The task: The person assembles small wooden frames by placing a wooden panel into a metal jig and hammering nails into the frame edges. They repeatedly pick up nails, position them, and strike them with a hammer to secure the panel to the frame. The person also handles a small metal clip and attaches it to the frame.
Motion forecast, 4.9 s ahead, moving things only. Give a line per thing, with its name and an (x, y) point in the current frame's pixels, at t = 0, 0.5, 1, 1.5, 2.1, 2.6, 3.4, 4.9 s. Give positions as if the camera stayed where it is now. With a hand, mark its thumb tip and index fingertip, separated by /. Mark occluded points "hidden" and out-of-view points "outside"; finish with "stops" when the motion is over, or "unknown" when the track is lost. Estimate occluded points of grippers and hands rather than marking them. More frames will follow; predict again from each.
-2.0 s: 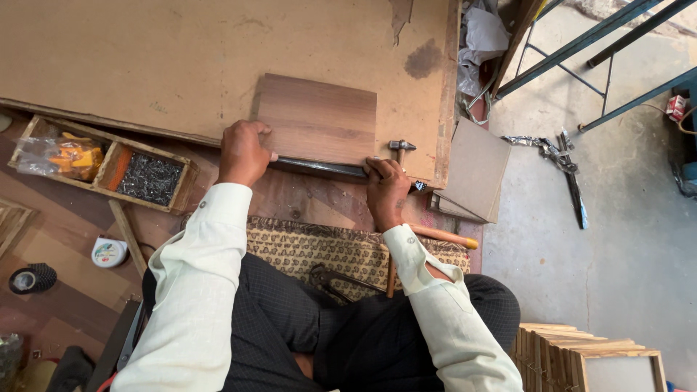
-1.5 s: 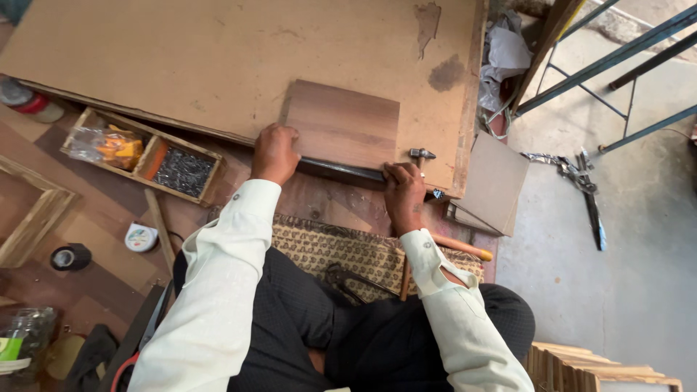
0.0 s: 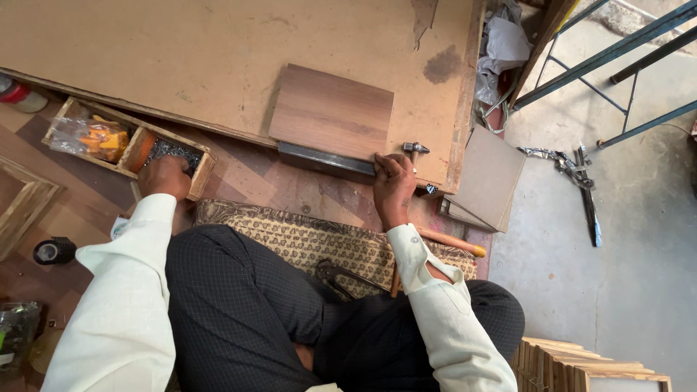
wooden frame with brown panel: (331, 113) (332, 113) (330, 112) (330, 111) (332, 110) (332, 111) (333, 107) (352, 118)
small hammer with wooden handle: (405, 211) (405, 211) (405, 211) (408, 207) (389, 205) (413, 190) (380, 207) (363, 201)
small metal nail: hidden (157, 148) (358, 147) (366, 150) (369, 153) hidden hidden hidden
left hand: (183, 175)/(189, 166) (178, 147)/(180, 145) (357, 146)/(360, 146) (364, 151)/(364, 151) (367, 155)/(370, 155) (365, 149)/(364, 146) (357, 153)/(359, 153) (312, 152)/(308, 133)
right hand: (378, 164)/(378, 156) (378, 162)/(378, 157) (382, 165)/(379, 159) (404, 198)/(421, 187) (387, 255)/(394, 245) (400, 257)/(410, 241) (390, 256)/(397, 243) (370, 246)/(374, 237)

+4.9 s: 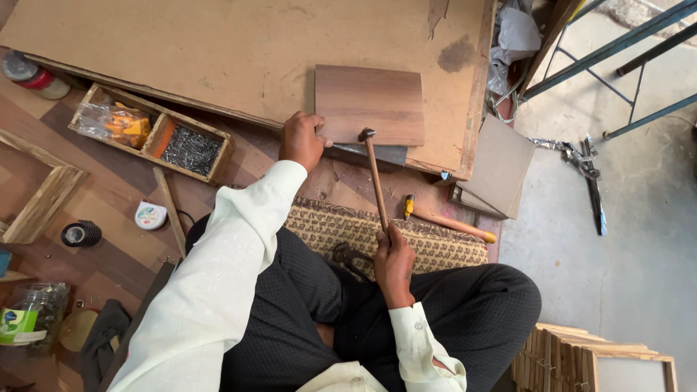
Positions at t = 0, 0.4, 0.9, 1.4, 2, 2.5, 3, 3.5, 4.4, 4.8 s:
small metal nail: hidden hidden hidden hidden (190, 146) (179, 130) (327, 128) (342, 129) stops
left hand: (326, 140)/(322, 122) (325, 140)/(321, 122) (214, 121)/(209, 120) (203, 154)/(207, 152) (197, 146)/(196, 141) (185, 126)/(187, 122) (331, 129)/(335, 122) (337, 131)/(339, 129) (343, 135)/(344, 133) (339, 135)/(345, 132)

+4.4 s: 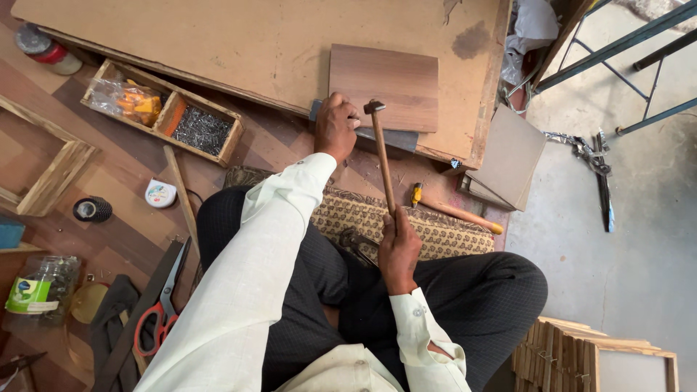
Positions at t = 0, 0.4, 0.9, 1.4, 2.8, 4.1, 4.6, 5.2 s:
wooden frame with brown panel: (383, 88) (383, 88) (384, 87) (383, 86) (424, 115) (384, 100) (381, 97) (374, 93)
small hammer with wooden handle: (384, 167) (383, 170) (387, 163) (379, 168) (362, 228) stops
left hand: (352, 120)/(354, 118) (348, 121)/(355, 118) (339, 123)/(344, 108) (341, 120)/(346, 108) (385, 162)/(392, 158) (327, 103)/(325, 99) (328, 109)/(322, 109) (317, 114)/(315, 116)
right hand: (387, 215)/(394, 204) (387, 218)/(394, 209) (393, 213)/(398, 206) (396, 211)/(402, 199) (411, 157)/(394, 155) (414, 158)/(423, 147) (418, 145)/(420, 138) (413, 145)/(415, 137)

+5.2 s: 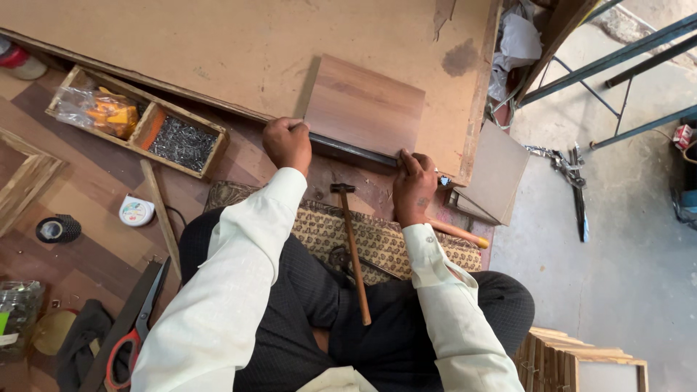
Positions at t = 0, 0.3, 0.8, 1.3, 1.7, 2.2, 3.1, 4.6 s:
small hammer with wooden handle: (353, 247) (353, 247) (353, 247) (353, 247) (353, 247) (353, 247) (356, 250) (419, 189)
small metal nail: hidden hidden hidden hidden (184, 139) (312, 115) (381, 141) hidden
left hand: (304, 126)/(302, 127) (303, 126)/(300, 127) (197, 137)/(196, 128) (199, 140)/(199, 141) (192, 134)/(191, 134) (316, 118)/(320, 117) (380, 144)/(383, 144) (376, 143)/(377, 142)
right hand: (401, 159)/(404, 151) (399, 159)/(400, 148) (388, 173)/(399, 146) (389, 174)/(401, 147) (385, 173)/(398, 146) (390, 174)/(398, 146) (346, 252)/(340, 253) (401, 243)/(405, 229)

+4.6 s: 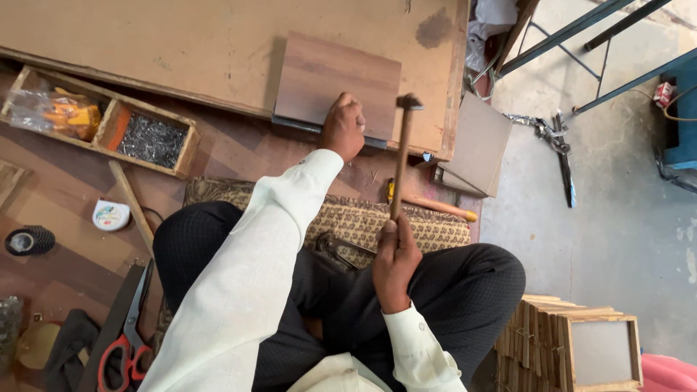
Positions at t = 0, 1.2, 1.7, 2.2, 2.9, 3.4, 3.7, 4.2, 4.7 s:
wooden frame with brown panel: (338, 87) (337, 87) (353, 85) stops
small hammer with wooden handle: (401, 167) (383, 179) (352, 169) (353, 170) (356, 168) stops
small metal nail: hidden hidden hidden hidden (153, 127) (241, 99) (316, 101) (323, 108) (326, 110)
left hand: (356, 125)/(357, 124) (337, 125)/(345, 112) (319, 124)/(319, 110) (172, 143)/(175, 137) (154, 121)/(160, 119) (249, 98)/(254, 91) (317, 102)/(322, 102) (319, 110)/(323, 110) (322, 115)/(327, 112)
right hand: (389, 223)/(392, 210) (379, 219)/(378, 218) (359, 211)/(360, 204) (359, 208)/(363, 200) (357, 206)/(356, 199) (363, 205)/(364, 198) (365, 204)/(365, 200) (362, 206)/(363, 202) (363, 206)/(361, 206)

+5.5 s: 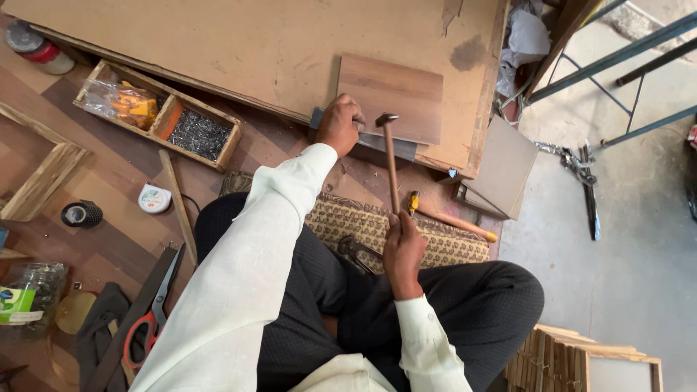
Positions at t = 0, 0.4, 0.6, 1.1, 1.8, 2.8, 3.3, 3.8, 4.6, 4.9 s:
wooden frame with brown panel: (389, 99) (392, 99) (390, 99) (391, 99) (387, 100) (371, 85) stops
small hammer with wooden handle: (392, 174) (388, 173) (410, 161) (396, 167) (441, 183) (425, 198) (420, 194) stops
small metal nail: hidden hidden hidden hidden hidden hidden hidden hidden (209, 115) (326, 111)
left hand: (355, 124)/(358, 122) (348, 118)/(354, 106) (349, 117)/(356, 106) (349, 119)/(354, 108) (347, 124)/(336, 109) (348, 135)/(367, 122) (204, 115)/(201, 114) (210, 140)/(216, 136) (215, 111)/(219, 108) (329, 112)/(333, 112)
right hand: (393, 216)/(397, 209) (392, 213)/(394, 208) (407, 213)/(409, 201) (401, 214)/(403, 202) (440, 200)/(427, 199) (420, 215)/(406, 211) (407, 213)/(398, 209) (407, 215)/(402, 214) stops

